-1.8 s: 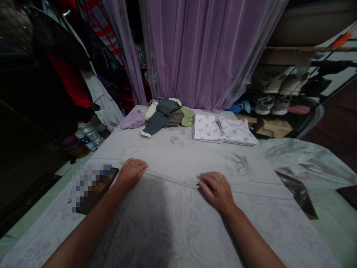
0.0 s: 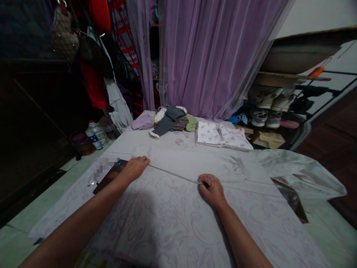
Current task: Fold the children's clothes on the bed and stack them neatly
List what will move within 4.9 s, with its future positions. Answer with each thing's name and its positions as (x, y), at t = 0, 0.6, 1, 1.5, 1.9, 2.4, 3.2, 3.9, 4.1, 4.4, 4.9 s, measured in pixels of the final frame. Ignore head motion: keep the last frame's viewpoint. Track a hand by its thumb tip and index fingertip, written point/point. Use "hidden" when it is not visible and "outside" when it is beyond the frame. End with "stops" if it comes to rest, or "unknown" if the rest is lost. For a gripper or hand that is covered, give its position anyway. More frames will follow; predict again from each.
light grey ribbed pants: (191, 165) (187, 161) (187, 161) (187, 161) (187, 161) (187, 161) (187, 161) (190, 163) (191, 163) (194, 163) (203, 162)
left hand: (144, 165)/(147, 166) (169, 158)/(166, 150) (158, 157)/(155, 149) (156, 156)/(153, 150) (167, 157)/(162, 150) (155, 157)/(152, 149) (141, 153)/(134, 149) (139, 154)/(133, 157) (139, 153)/(134, 154) (147, 147)/(142, 141) (184, 158)/(184, 153)
right hand: (203, 184)/(198, 183) (200, 161)/(199, 155) (219, 167)/(220, 160) (219, 167)/(218, 161) (191, 164)/(191, 156) (218, 165)/(219, 158) (200, 175)/(197, 173) (201, 175)/(197, 172) (202, 174)/(198, 172) (209, 172)/(204, 170) (209, 172)/(204, 170)

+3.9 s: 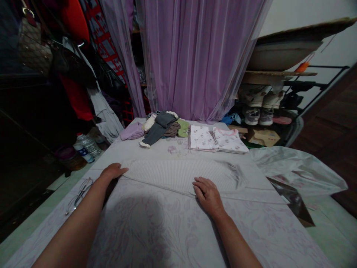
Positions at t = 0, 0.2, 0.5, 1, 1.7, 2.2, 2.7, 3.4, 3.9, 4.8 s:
light grey ribbed pants: (183, 175) (183, 175) (186, 176) (197, 173) (201, 173) (201, 173) (202, 172) (202, 173) (217, 170) (222, 171)
left hand: (128, 168)/(122, 172) (127, 167)/(123, 169) (136, 161)/(131, 154) (177, 169)/(176, 164) (190, 172)/(189, 170) (179, 175)/(180, 166) (179, 177)/(179, 168) (167, 169)/(165, 168) (203, 158)/(199, 154) (225, 194)/(223, 183)
right hand: (196, 187)/(192, 184) (197, 187)/(192, 184) (204, 184)/(198, 181) (204, 183)/(199, 181) (204, 183)/(198, 182) (203, 183)/(197, 182) (183, 187)/(183, 172) (185, 189)/(188, 174) (205, 169)/(202, 167) (244, 176)/(249, 170)

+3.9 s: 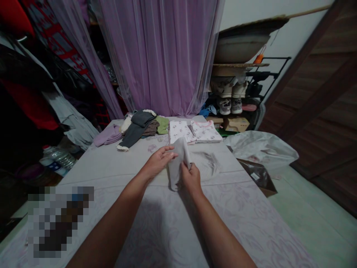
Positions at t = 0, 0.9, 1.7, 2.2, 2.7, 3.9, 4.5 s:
light grey ribbed pants: (189, 162) (198, 162) (199, 165) (199, 161) (191, 121) (179, 125) (177, 122)
left hand: (175, 153)/(174, 149) (202, 183)/(201, 173) (191, 171)/(188, 160) (174, 168)/(174, 160) (147, 167)/(147, 162) stops
right hand: (181, 163)/(179, 162) (217, 163)/(222, 157) (209, 159)/(209, 160) (211, 150)/(210, 151) (203, 114)/(204, 112) (177, 130)/(178, 131) (180, 122)/(183, 120)

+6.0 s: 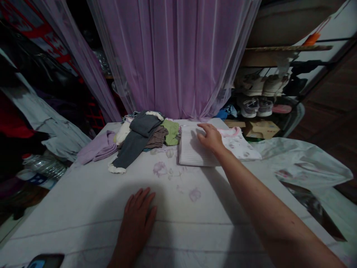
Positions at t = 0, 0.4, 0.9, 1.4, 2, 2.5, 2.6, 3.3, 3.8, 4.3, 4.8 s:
light grey ribbed pants: (197, 147) (196, 145) (200, 129) (198, 141) stops
left hand: (151, 209)/(153, 196) (177, 159)/(175, 158) (189, 130)/(188, 129) (190, 148)/(189, 144) (195, 138)/(198, 129) (192, 135)/(195, 130) (192, 137)/(195, 132) (183, 179)/(185, 171) (181, 193)/(181, 181) (168, 189)/(164, 176) (133, 172)/(130, 165)
right hand: (198, 134)/(196, 125) (212, 154)/(216, 162) (213, 122)/(211, 119) (214, 147)/(214, 142) (197, 146)/(196, 137) (195, 149)/(194, 141) (195, 149)/(194, 142) (210, 189)/(204, 182) (218, 204)/(209, 199) stops

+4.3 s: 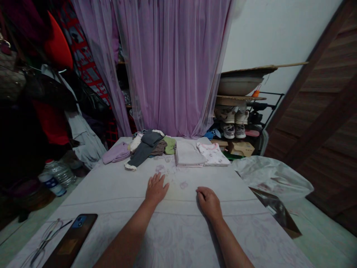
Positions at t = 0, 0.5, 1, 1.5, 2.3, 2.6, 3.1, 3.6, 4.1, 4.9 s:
lilac ribbed pants: (117, 153) (117, 153) (117, 153) (117, 153) (121, 167) (157, 186) (159, 186) (156, 185) (172, 189) (174, 192)
left hand: (167, 184)/(164, 176) (141, 172)/(139, 167) (139, 170)/(141, 167) (124, 164)/(123, 162) (146, 169)/(152, 164) (191, 201)/(198, 201) (141, 194)/(144, 181) (132, 186)/(136, 182) (132, 163)/(134, 161) (122, 170)/(122, 178)
right hand: (201, 193)/(196, 192) (201, 193)/(197, 192) (201, 193)/(197, 193) (201, 194)/(198, 193) (200, 194)/(197, 193) (197, 197)/(194, 197) (186, 207)/(187, 191) (180, 187)/(178, 187) (203, 186)/(206, 182) (214, 186)/(214, 179)

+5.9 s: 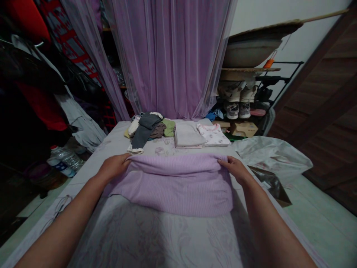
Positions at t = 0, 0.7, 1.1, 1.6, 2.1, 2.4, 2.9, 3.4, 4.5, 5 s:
lilac ribbed pants: (176, 184) (179, 183) (188, 184) (186, 180) (185, 181) (184, 183) (184, 184) (183, 188) (183, 183) (181, 184)
left hand: (130, 161)/(133, 159) (135, 179)/(134, 178) (140, 171)/(136, 166) (130, 142)/(132, 144) (128, 145)/(128, 144) (141, 172)/(141, 168) (144, 189)/(141, 190) (135, 192)/(131, 189) (131, 150)/(126, 147) (174, 191)/(175, 178)
right hand: (217, 161)/(216, 161) (214, 181)/(220, 172) (234, 177)/(239, 171) (232, 177)/(236, 173) (232, 172)/(237, 168) (232, 176)/(236, 171) (237, 183)/(241, 176) (237, 188)/(237, 179) (211, 152)/(214, 147) (202, 178)/(204, 168)

